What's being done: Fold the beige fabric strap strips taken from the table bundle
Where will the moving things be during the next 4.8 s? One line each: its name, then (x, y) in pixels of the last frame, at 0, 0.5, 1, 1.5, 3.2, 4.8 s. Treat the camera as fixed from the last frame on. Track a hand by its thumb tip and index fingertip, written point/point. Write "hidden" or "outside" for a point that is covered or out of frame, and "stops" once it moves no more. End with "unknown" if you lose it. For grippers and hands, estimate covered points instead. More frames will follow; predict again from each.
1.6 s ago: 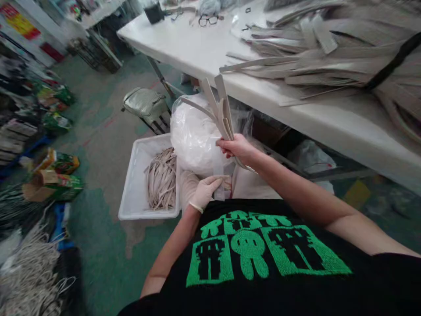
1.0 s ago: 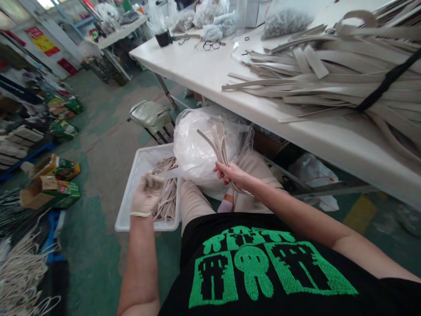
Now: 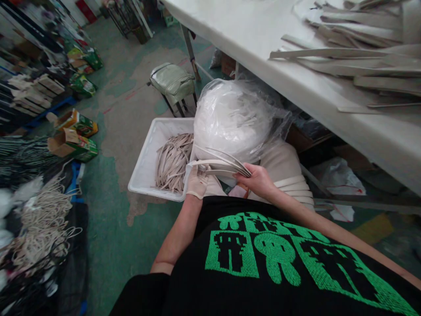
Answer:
single beige fabric strap: (214, 171) (213, 171) (215, 169) (213, 168) (196, 174) (213, 183)
clear plastic sleeve: (196, 169) (195, 169) (192, 172) (192, 175) (179, 179) (199, 195)
left hand: (196, 161)/(198, 161) (199, 161)/(200, 162) (198, 161)/(200, 164) (213, 166)/(213, 166) (205, 171)/(206, 170) (209, 172)/(221, 172)
right hand: (234, 175)/(238, 177) (235, 174)/(239, 178) (235, 171)/(241, 176) (226, 170)/(228, 176) (226, 174)/(224, 171) (226, 175)/(226, 173)

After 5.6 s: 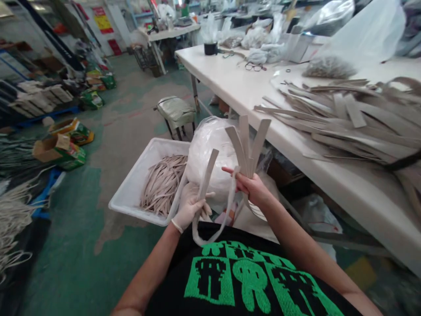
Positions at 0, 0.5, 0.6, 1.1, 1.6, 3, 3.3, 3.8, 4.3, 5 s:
bunch of beige fabric straps: (248, 156) (262, 153) (259, 155) (269, 159) (280, 158) (251, 185) (267, 183) (280, 185) (278, 186) (245, 174)
single beige fabric strap: (205, 243) (215, 238) (217, 237) (224, 232) (185, 199) hidden hidden hidden hidden hidden
clear plastic sleeve: hidden hidden hidden hidden hidden hidden hidden hidden (215, 164) (228, 196)
left hand: (207, 200)/(213, 196) (226, 202)/(231, 204) (234, 199)/(235, 194) (246, 203)/(241, 217) (182, 202)/(187, 202) (234, 187)/(235, 191) (236, 180)/(237, 188) (224, 171)/(221, 170) (218, 164)/(216, 166) (225, 206)/(221, 207)
right hand: (234, 172)/(223, 171) (242, 169)/(243, 172) (240, 170)/(242, 174) (256, 165)/(253, 168) (257, 166)/(259, 169) (242, 197)/(238, 206) (256, 192)/(257, 204) (267, 185)/(262, 193) (269, 185)/(263, 191) (231, 185)/(231, 189)

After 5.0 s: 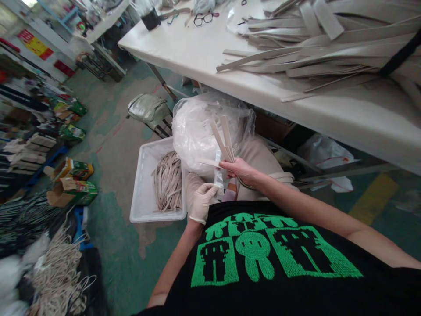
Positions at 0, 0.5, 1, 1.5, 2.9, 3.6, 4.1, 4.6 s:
bunch of beige fabric straps: (226, 147) (224, 146) (278, 163) (262, 172) (207, 188) (204, 187) (204, 182) (201, 188)
single beige fabric strap: hidden hidden (248, 176) (239, 178) (196, 198) (196, 200) (188, 194) (195, 200)
clear plastic sleeve: (218, 176) (222, 176) (218, 165) (219, 165) (160, 206) (167, 197) (158, 206) hidden
left hand: (218, 186)/(216, 188) (231, 189)/(231, 189) (217, 157)/(217, 161) (221, 160)/(220, 163) (182, 198)/(186, 200) (188, 197)/(194, 194) (177, 194)/(181, 192) (189, 194)/(196, 192)
right hand: (216, 164)/(219, 167) (218, 162)/(221, 164) (260, 181)/(264, 185) (252, 183)/(255, 188) (207, 195)/(219, 198) (206, 193)/(219, 198) (203, 193)/(216, 198) (203, 195)/(218, 198)

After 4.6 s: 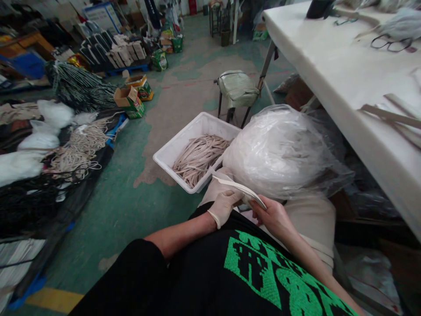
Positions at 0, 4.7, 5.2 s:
bunch of beige fabric straps: (250, 193) (311, 216) outside
single beige fabric strap: (237, 197) (264, 211) (262, 241)
right hand: (250, 200)/(256, 215) (299, 222)/(294, 223) (361, 237)/(352, 244)

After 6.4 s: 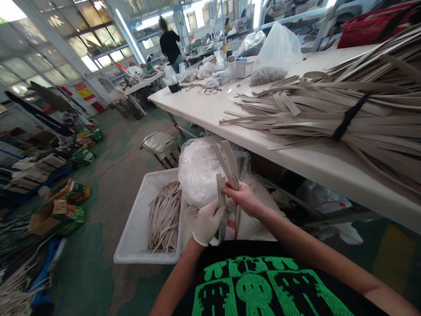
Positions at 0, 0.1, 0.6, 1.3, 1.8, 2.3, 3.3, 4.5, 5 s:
bunch of beige fabric straps: (231, 171) (230, 163) (229, 181) (235, 176) (242, 182) (249, 181) (261, 178) (220, 178) (244, 169)
single beige fabric strap: (221, 230) (219, 220) (230, 204) (159, 237) (128, 185) hidden hidden hidden hidden
clear plastic sleeve: hidden hidden hidden hidden hidden hidden hidden (218, 204) (227, 192)
left hand: (225, 205)/(229, 208) (227, 209)/(228, 215) (229, 205)/(232, 202) (144, 236)/(153, 227) (135, 204)/(127, 195) (219, 200)/(221, 194) (204, 175)/(205, 177) (210, 213)/(213, 210) (208, 191)/(200, 187)
right hand: (220, 188)/(224, 188) (223, 185)/(227, 187) (225, 188)/(234, 193) (231, 191)/(235, 193) (237, 192)/(241, 198) (244, 190)/(245, 199) (250, 183)/(252, 191) (211, 194)/(214, 192) (239, 177)/(239, 179)

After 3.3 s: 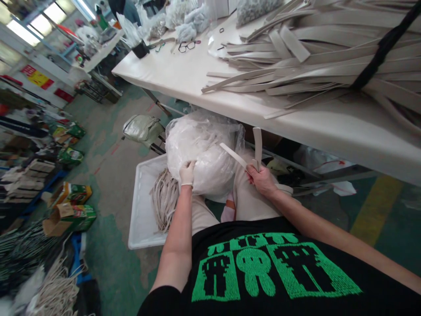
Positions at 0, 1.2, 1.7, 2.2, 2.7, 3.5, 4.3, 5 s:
bunch of beige fabric straps: (257, 156) (210, 164) (237, 149) (209, 168) (210, 138) (216, 129) (212, 175) (213, 188)
clear plastic sleeve: hidden (211, 193) (220, 176) (206, 194) (215, 193) (223, 190) (125, 227) (173, 211)
left hand: (194, 161)/(196, 162) (203, 206)/(206, 202) (201, 178)/(192, 175) (205, 186)/(206, 184) (215, 206)/(218, 201) (235, 227)/(238, 226) (100, 232)/(103, 228) (171, 206)/(178, 206)
right hand: (245, 164)/(248, 172) (203, 184)/(207, 180) (231, 160)/(232, 161) (206, 180)/(210, 186) (207, 156)/(210, 156) (210, 147)/(214, 149) (205, 189)/(214, 198) (208, 208)/(219, 209)

